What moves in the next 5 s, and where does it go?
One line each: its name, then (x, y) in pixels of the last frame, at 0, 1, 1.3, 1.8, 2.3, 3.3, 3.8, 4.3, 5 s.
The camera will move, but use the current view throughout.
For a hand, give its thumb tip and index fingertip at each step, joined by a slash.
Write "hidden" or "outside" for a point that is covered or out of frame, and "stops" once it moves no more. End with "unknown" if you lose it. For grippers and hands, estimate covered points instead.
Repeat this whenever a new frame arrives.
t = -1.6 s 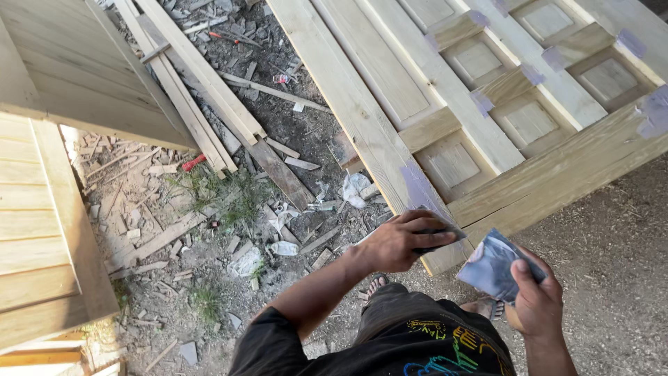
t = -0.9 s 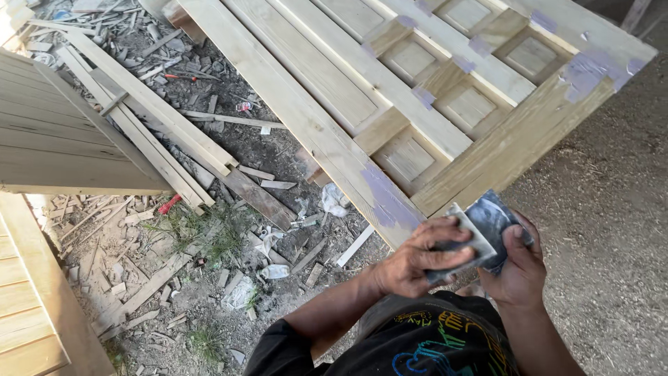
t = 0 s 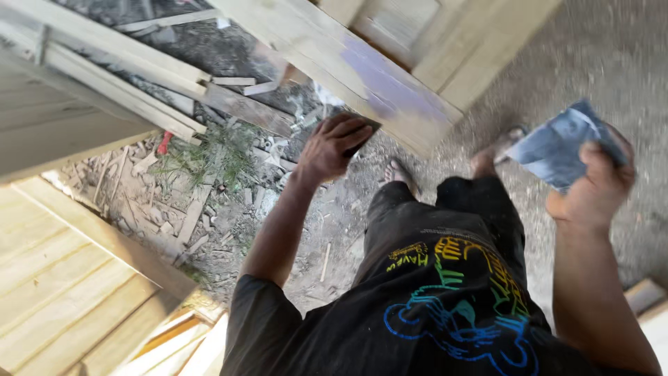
square metal putty scraper: (361, 132) (371, 123) (387, 207) (390, 213) (392, 211) (385, 221) (488, 260) (497, 200) (545, 108)
square metal putty scraper: (566, 146) (521, 238) (487, 237) (452, 251) (443, 255) (446, 245) (501, 261) (545, 183) (545, 51)
left hand: (363, 146)/(377, 133) (362, 135)/(384, 123) (385, 211)/(400, 203) (388, 227)/(395, 219) (389, 225)/(398, 215) (385, 236)/(394, 227) (480, 277)/(501, 259) (493, 234)/(514, 217) (538, 150)/(569, 112)
right hand: (587, 152)/(602, 133) (529, 244)/(538, 231) (492, 244)/(498, 235) (448, 240)/(449, 234) (437, 227)/(438, 221) (451, 248)/(451, 244) (527, 260)/(512, 248) (580, 180)/(566, 158) (592, 39)/(557, 24)

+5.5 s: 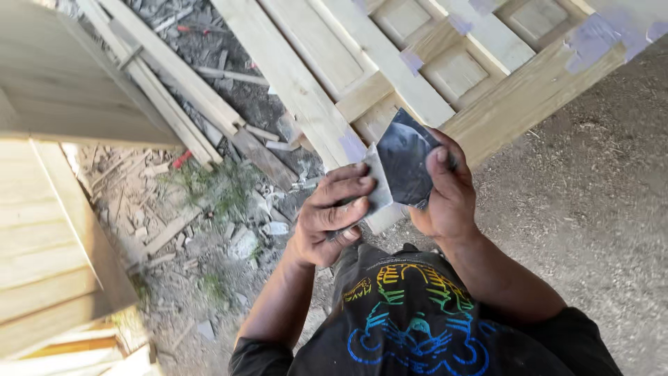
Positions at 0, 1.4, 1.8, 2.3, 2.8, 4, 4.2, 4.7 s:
square metal putty scraper: (371, 188) (300, 126) (305, 144) (279, 111) (293, 129) (339, 179) (362, 207) (459, 211)
square metal putty scraper: (409, 159) (412, 148) (417, 153) (427, 177) (421, 170) (369, 184) (390, 203) (487, 228)
left hand: (354, 231)/(359, 202) (307, 124)/(295, 117) (306, 153)/(307, 147) (282, 123)/(292, 105) (298, 143)/(307, 127) (323, 201)/(336, 184) (354, 237)/(365, 214) (455, 220)/(482, 209)
right hand: (441, 150)/(426, 127) (433, 140)/(434, 135) (440, 149)/(443, 141) (449, 176)/(449, 171) (444, 173)/(442, 168) (378, 183)/(374, 170) (404, 204)/(401, 188) (502, 228)/(505, 210)

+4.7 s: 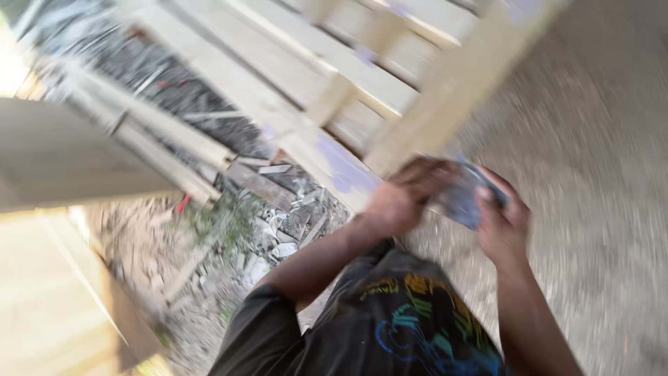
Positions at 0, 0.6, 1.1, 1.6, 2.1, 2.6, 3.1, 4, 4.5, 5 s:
square metal putty scraper: (436, 183) (492, 90) (528, 4) (567, 1) outside outside (549, 51) (550, 62) (432, 141) (425, 131)
square metal putty scraper: (470, 194) (572, 44) outside (539, 7) outside outside (606, 13) (617, 13) outside (623, 104)
left hand: (435, 192)/(456, 174) (493, 106)/(515, 76) (545, 68)/(559, 1) (571, 26)/outside outside outside (550, 66)/(554, 32) (571, 85)/(572, 48) (433, 145)/(426, 134) (421, 143)/(426, 129)
right hand: (483, 190)/(483, 173) (606, 36)/(598, 26) outside (561, 4)/outside outside outside outside outside outside (624, 94)/(613, 85)

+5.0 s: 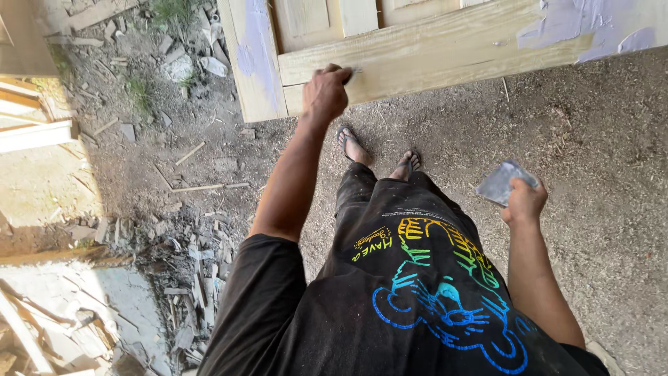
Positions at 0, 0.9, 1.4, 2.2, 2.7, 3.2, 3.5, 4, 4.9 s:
square metal putty scraper: (350, 75) (309, 76) (344, 120) (327, 132) (428, 107) outside (398, 80) (459, 41) (460, 55)
square metal putty scraper: (506, 184) (522, 192) (407, 143) (411, 107) (465, 60) (508, 18) (447, 64) (454, 80) (471, 80)
left hand: (335, 85)/(354, 73) (309, 93)/(316, 82) (328, 111)/(336, 106) (320, 148)/(334, 124) (420, 145)/(451, 107) (432, 21)/outside (405, 94)/(418, 73) (446, 76)/(475, 45) (455, 80)/(487, 52)
right hand: (514, 178)/(521, 164) (528, 178)/(534, 183) (428, 126)/(415, 112) (456, 120)/(435, 83) (512, 93)/(474, 61) (489, 64)/(507, 33) (429, 103)/(437, 74) (440, 112)/(439, 87) (453, 109)/(458, 86)

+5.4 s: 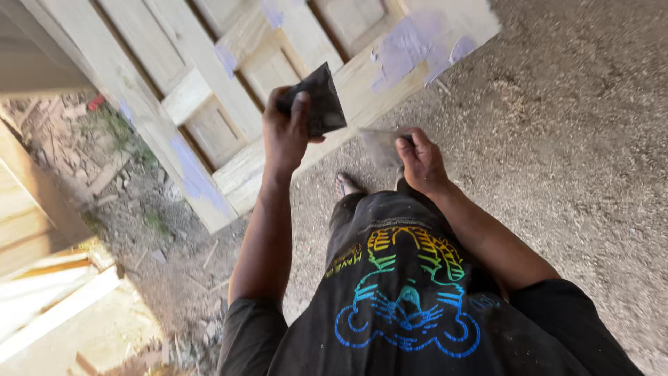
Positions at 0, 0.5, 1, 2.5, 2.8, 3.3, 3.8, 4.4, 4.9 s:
square metal putty scraper: (315, 102) (392, 155) (400, 150) (203, 191) (269, 216) (379, 142) (412, 186) (319, 116) (321, 160)
square metal putty scraper: (384, 146) (435, 106) (448, 104) (258, 229) (309, 227) (481, 191) (478, 188) (412, 173) (364, 177)
left hand: (303, 97)/(304, 93) (395, 130)/(386, 127) (400, 161)/(395, 154) (205, 217)/(212, 199) (267, 234)/(279, 225) (362, 171)/(369, 163) (415, 205)/(417, 193) (310, 147)/(322, 125) (325, 193)/(333, 165)
right hand: (401, 140)/(398, 135) (456, 102)/(452, 95) (437, 135)/(438, 123) (263, 232)/(269, 213) (313, 226)/(323, 211) (490, 197)/(496, 173) (489, 185)/(502, 171) (428, 181)/(437, 170) (368, 175)/(373, 153)

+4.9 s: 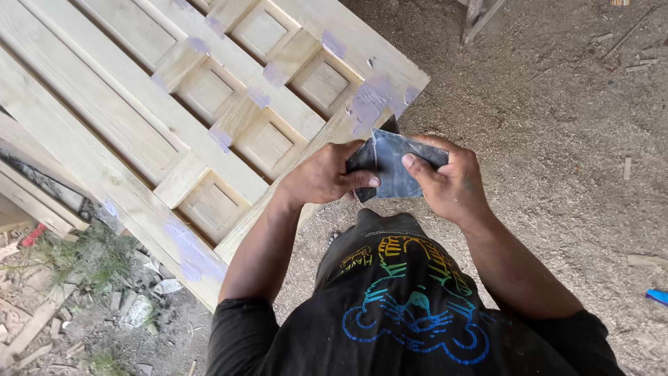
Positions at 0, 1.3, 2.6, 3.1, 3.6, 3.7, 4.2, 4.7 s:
square metal putty scraper: (365, 162) (398, 169) (400, 176) (410, 172) (378, 138) (386, 148) (321, 172) (287, 179)
square metal putty scraper: (404, 164) (425, 186) (438, 170) (463, 137) (442, 157) (452, 150) (454, 127) (348, 196)
left hand: (377, 185)/(373, 167) (410, 199)/(397, 177) (430, 216)/(407, 170) (419, 200)/(404, 178) (379, 161)/(381, 151) (389, 169)/(393, 159) (324, 180)/(311, 173) (261, 178)/(275, 171)
right hand: (408, 160)/(406, 144) (428, 181)/(423, 170) (444, 162)/(443, 155) (472, 138)/(473, 137) (458, 155)/(456, 152) (467, 150)/(467, 143) (472, 135)/(473, 118) (360, 180)/(349, 173)

